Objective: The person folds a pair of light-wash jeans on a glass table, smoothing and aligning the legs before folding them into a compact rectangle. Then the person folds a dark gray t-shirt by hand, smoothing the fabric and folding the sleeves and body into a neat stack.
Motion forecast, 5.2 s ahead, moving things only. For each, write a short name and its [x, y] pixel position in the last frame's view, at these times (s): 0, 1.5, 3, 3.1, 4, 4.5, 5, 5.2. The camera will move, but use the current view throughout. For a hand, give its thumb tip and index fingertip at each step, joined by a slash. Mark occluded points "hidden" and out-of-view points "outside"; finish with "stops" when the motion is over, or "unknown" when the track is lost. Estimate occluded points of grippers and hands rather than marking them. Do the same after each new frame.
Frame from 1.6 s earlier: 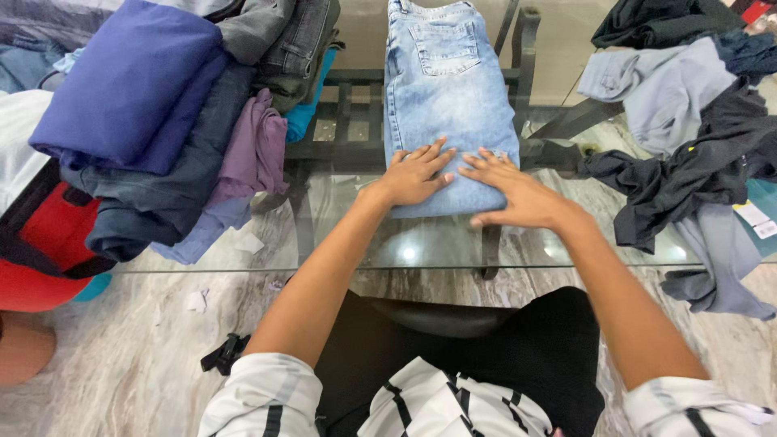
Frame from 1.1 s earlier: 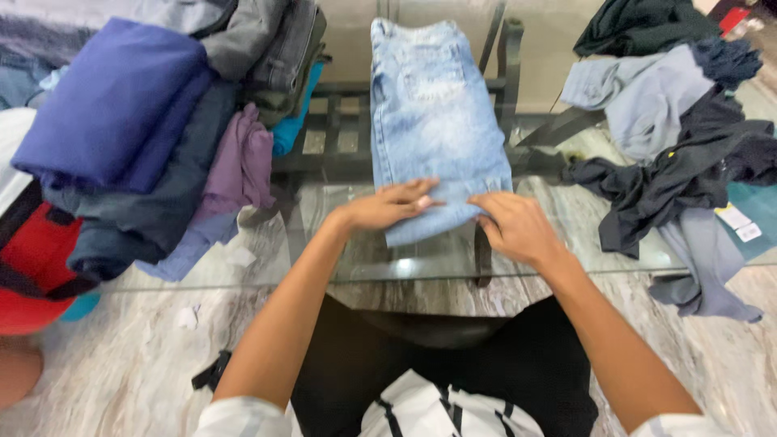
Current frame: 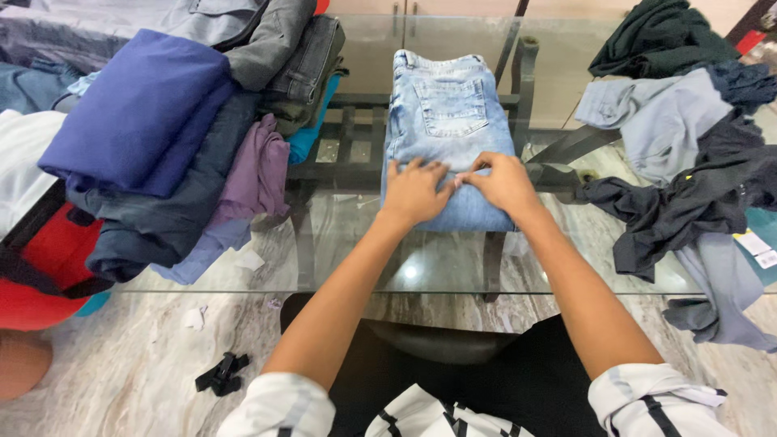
light-wash blue jeans: [447, 140] [443, 151] [438, 151] [434, 152] [444, 155] [453, 143] [445, 145] [445, 141]
left hand: [454, 180]/[443, 163] [404, 164]/[391, 152] [385, 163]/[387, 152] [393, 161]/[393, 151] [410, 243]/[415, 198] [413, 166]/[402, 175] [414, 162]/[388, 185] [407, 163]/[376, 149]
right hand: [459, 179]/[474, 173] [402, 120]/[395, 117] [393, 139]/[383, 118] [413, 149]/[408, 132] [495, 227]/[490, 195] [488, 146]/[506, 143] [498, 127]/[515, 136] [515, 135]/[528, 137]

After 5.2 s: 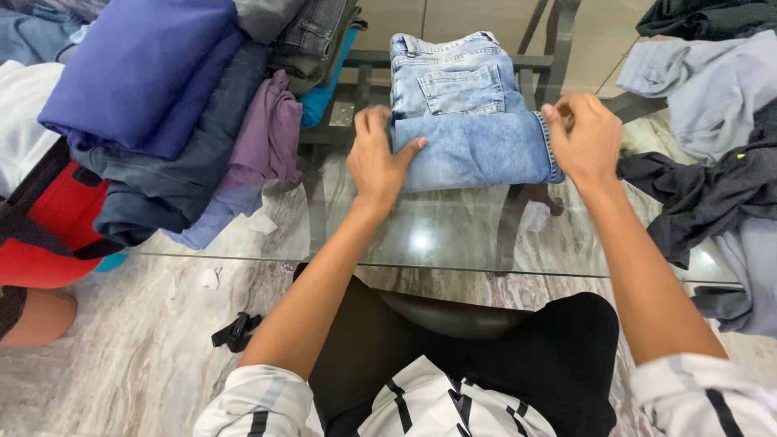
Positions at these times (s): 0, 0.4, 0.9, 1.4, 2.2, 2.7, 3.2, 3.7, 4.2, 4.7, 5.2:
light-wash blue jeans: [467, 115] [462, 112] [470, 136] [469, 122] [464, 159] [471, 166] outside outside outside outside outside
left hand: [424, 139]/[390, 122] [453, 153]/[453, 127] [412, 128]/[438, 152] [413, 126]/[415, 130] [419, 124]/[386, 130] [414, 136]/[363, 130] outside outside outside [400, 25]/[402, 15] [509, 68]/[514, 61]
right hand: [547, 111]/[560, 114] [491, 190]/[477, 130] [533, 188]/[528, 144] [503, 78]/[517, 55] [455, 147]/[469, 118] [470, 140]/[468, 139] outside outside outside [427, 62]/[436, 64] [683, 129]/[753, 113]

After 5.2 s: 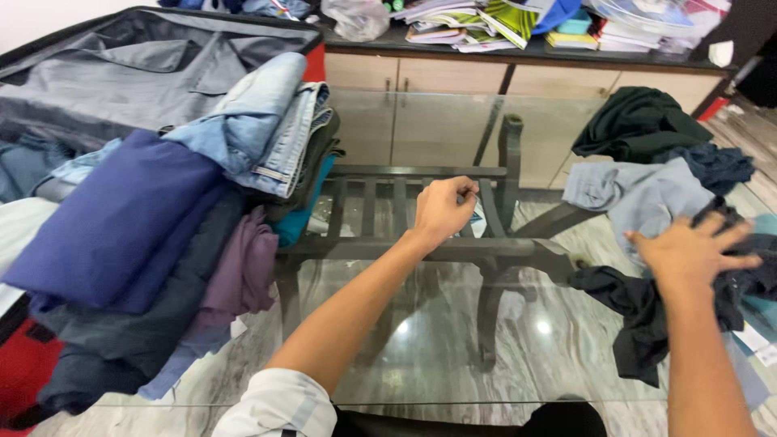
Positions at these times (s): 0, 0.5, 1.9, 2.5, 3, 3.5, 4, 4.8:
dark gray t-shirt: [649, 310] [684, 240] [462, 203] [454, 232] [422, 239] [442, 235] [487, 242] [450, 260]
left hand: [472, 196]/[475, 189] [484, 229]/[486, 226] [434, 200]/[436, 192] [390, 226]/[390, 179] [450, 271]/[471, 246] [455, 276]/[444, 250] [409, 270]/[409, 248] [469, 230]/[456, 205]
right hand: [629, 236]/[682, 224] [636, 248]/[639, 242] [565, 250]/[565, 232] [506, 256]/[499, 246] [468, 269]/[466, 269] [491, 233]/[492, 237] [570, 213]/[563, 203] [463, 266]/[470, 247]

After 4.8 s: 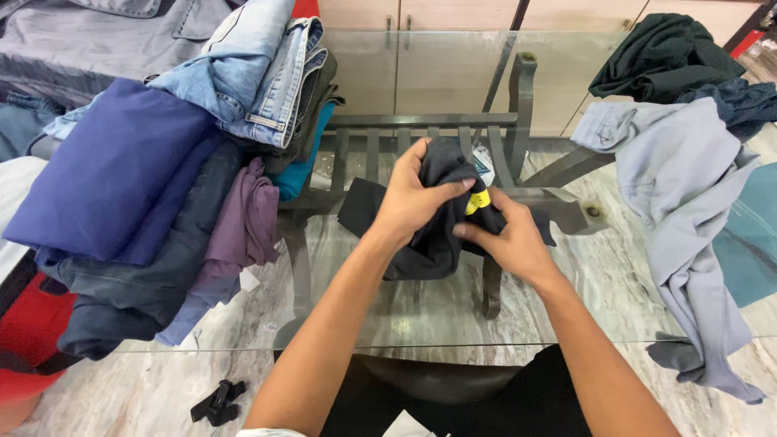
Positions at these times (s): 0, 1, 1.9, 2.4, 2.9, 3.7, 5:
dark gray t-shirt: [439, 216] [463, 206] [466, 181] [482, 163] [499, 165] [474, 194] [461, 146]
left hand: [470, 184]/[456, 157] [454, 132]/[445, 110] [458, 150]/[450, 105] [360, 162]/[334, 120] [353, 142]/[350, 113] [392, 130]/[373, 83] [419, 202]/[425, 186]
right hand: [464, 224]/[472, 203] [458, 239]/[475, 193] [447, 198]/[459, 167] [616, 118]/[617, 108] [656, 125]/[653, 134] [588, 114]/[607, 80] [449, 149]/[469, 138]

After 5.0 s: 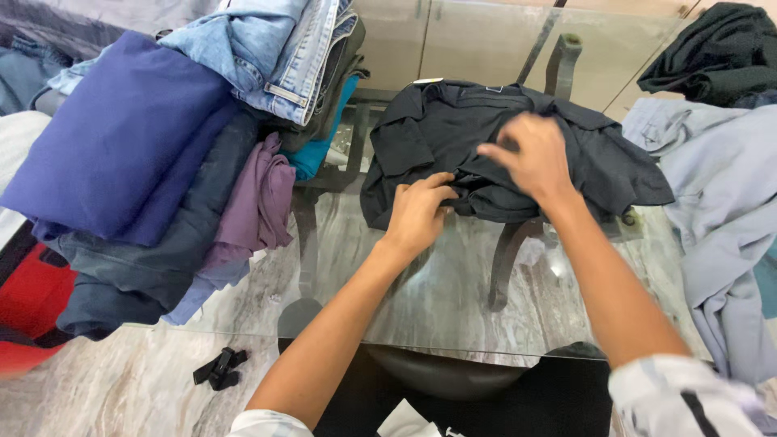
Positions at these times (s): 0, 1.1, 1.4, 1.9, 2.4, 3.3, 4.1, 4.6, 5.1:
dark gray t-shirt: [498, 152] [525, 190] [511, 211] [495, 192] [510, 190] [484, 210] [499, 221] [506, 232] [492, 220]
left hand: [445, 210]/[453, 194] [427, 269]/[449, 244] [428, 232]/[423, 206] [448, 278]/[449, 240] [450, 263]/[453, 258] [424, 222]/[397, 167] [401, 326]/[413, 308] [437, 215]/[443, 201] [405, 156]/[396, 139]
right hand: [483, 153]/[506, 141] [713, 234]/[670, 213] [586, 225]/[574, 203] [500, 184]/[516, 150] [488, 242]/[481, 220] [561, 203]/[566, 179] [637, 347]/[619, 329] [575, 238]/[567, 224] [522, 160]/[530, 137]

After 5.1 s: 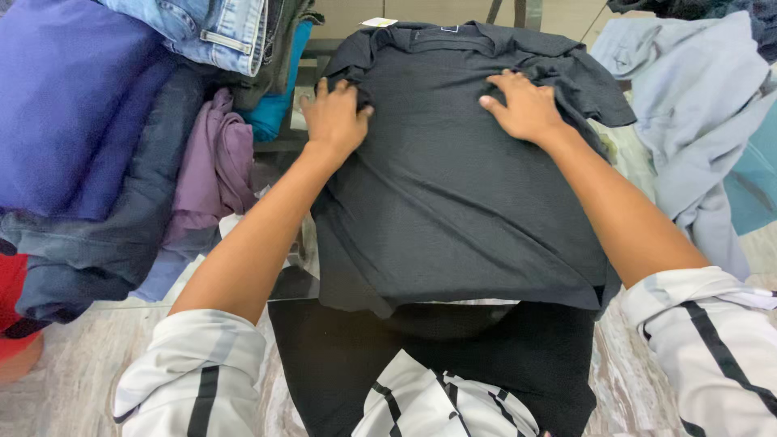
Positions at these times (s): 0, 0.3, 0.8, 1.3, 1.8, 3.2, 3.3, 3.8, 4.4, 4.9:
dark gray t-shirt: [461, 170] [457, 166] [437, 176] [447, 164] [455, 147] [437, 143] [439, 146] [448, 159] [451, 157] [447, 163]
light gray garment: [698, 109] [698, 109] [698, 109] [698, 109] [698, 109] [698, 109] [698, 109] [698, 109] [698, 109] [722, 103]
left hand: [363, 110]/[351, 93] [333, 57]/[325, 47] [345, 40]/[321, 4] [386, 60]/[377, 61] [384, 29]/outside [389, 85]/[354, 51] [394, 90]/[348, 52] [364, 79]/[325, 42] [370, 133]/[339, 100] [406, 130]/[386, 99]
right hand: [485, 103]/[492, 78] [479, 77]/[493, 62] [457, 41]/[451, 28] outside [457, 49]/[474, 18] [364, 62]/outside [368, 57]/outside [496, 61]/[506, 36] [512, 49]/[521, 41] [635, 104]/[650, 81]

